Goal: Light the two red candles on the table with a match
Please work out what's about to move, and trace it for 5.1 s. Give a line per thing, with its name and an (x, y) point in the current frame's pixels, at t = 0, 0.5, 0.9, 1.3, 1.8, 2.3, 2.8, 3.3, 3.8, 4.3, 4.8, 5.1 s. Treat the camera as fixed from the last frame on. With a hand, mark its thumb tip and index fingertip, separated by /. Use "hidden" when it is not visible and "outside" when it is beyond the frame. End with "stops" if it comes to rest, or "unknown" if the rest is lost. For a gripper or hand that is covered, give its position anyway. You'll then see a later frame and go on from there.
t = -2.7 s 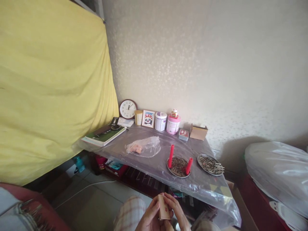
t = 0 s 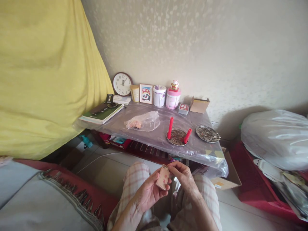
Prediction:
tan matchbox: (163, 178) (161, 180) (160, 186) (160, 192) (159, 194) (160, 196) (160, 190) (161, 186) (168, 184) (168, 186) (170, 189) (171, 189)
left hand: (161, 171)/(166, 170) (159, 173)/(165, 175) (159, 178)/(164, 178) (156, 183)/(164, 185) (156, 184)/(164, 189) (157, 187)/(166, 183) (157, 182)/(165, 177) (157, 178)/(165, 173) (159, 178)/(166, 171) (167, 200)/(169, 173) (168, 204)/(170, 175) (168, 202)/(171, 176)
right hand: (166, 165)/(168, 170) (165, 169)/(161, 173) (166, 175)/(164, 181) (168, 182)/(165, 187) (167, 185)/(163, 193) (167, 184)/(164, 192) (165, 178)/(167, 183) (169, 173)/(167, 174) (171, 171)/(172, 175) (171, 173)/(173, 177) (173, 175)/(174, 177) (174, 173)/(176, 179)

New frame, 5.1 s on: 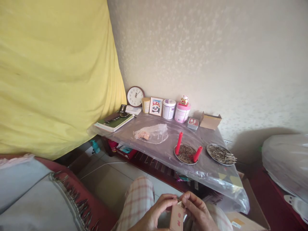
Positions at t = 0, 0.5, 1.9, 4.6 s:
tan matchbox: (177, 218) (171, 202) (170, 198) (166, 190)
left hand: outside/(178, 201) (168, 218)/(170, 188) (170, 208)/(170, 188) (166, 195)/(167, 186)
right hand: (182, 198)/(183, 205) (196, 192)/(194, 186) (176, 207)/(176, 190) unknown

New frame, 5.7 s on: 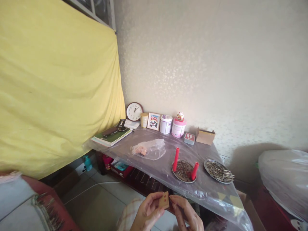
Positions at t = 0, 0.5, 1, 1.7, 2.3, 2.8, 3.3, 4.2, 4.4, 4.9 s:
tan matchbox: (164, 201) (165, 199) (168, 191) (169, 192) (169, 191) (165, 192) (158, 201) (154, 205) stops
wooden matchstick: (170, 199) (172, 198) (176, 191) (188, 186) (185, 197) (186, 182) (188, 179) (188, 168) (187, 167) (185, 161)
left hand: (164, 208)/(164, 196) (166, 200)/(166, 194) (168, 192)/(169, 189) (168, 192)/(169, 190) (169, 190)/(169, 188) (164, 193)/(165, 190) (152, 200)/(155, 198) (149, 203)/(153, 201) stops
right hand: (176, 208)/(171, 202) (177, 204)/(173, 198) (184, 196)/(179, 194) (193, 188)/(191, 188) (185, 200)/(181, 199) (192, 186)/(190, 187) (193, 180)/(191, 185) (194, 168)/(193, 173) (193, 167)/(192, 170) (190, 162)/(190, 166)

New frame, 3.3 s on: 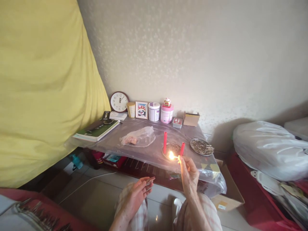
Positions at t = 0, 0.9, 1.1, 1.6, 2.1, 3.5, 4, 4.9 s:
wooden matchstick: (176, 157) (175, 148) (174, 147) (172, 143) (170, 136) (169, 133) stops
right hand: (180, 157)/(178, 162) (180, 147)/(180, 151) (179, 146)/(179, 149) (176, 142)/(177, 146) (174, 136)/(174, 140) (172, 132)/(172, 136) (171, 132)/(172, 136) (173, 131)/(174, 134)

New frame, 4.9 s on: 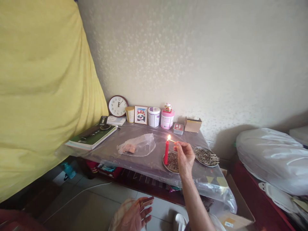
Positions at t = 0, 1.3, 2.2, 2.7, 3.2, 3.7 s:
wooden matchstick: (172, 141) (194, 155) (192, 156) (192, 156) (191, 156) (241, 166)
right hand: (176, 142)/(177, 145) (200, 157)/(198, 160) (197, 158)/(195, 160) (197, 159)/(195, 160) (197, 159)/(195, 161) (233, 163)/(226, 169)

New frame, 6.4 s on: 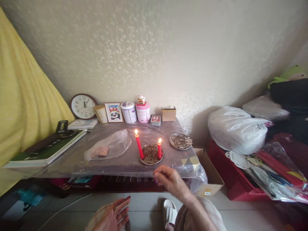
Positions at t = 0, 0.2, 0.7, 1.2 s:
tan matchbox: (123, 203) (125, 204) (129, 204) (129, 205)
left hand: (112, 206)/(122, 199) (115, 207)/(123, 199) (122, 209)/(127, 201) (124, 210)/(129, 200)
right hand: (154, 173)/(155, 179) (135, 200)/(133, 203) (126, 213)/(129, 201) (131, 213)/(129, 203)

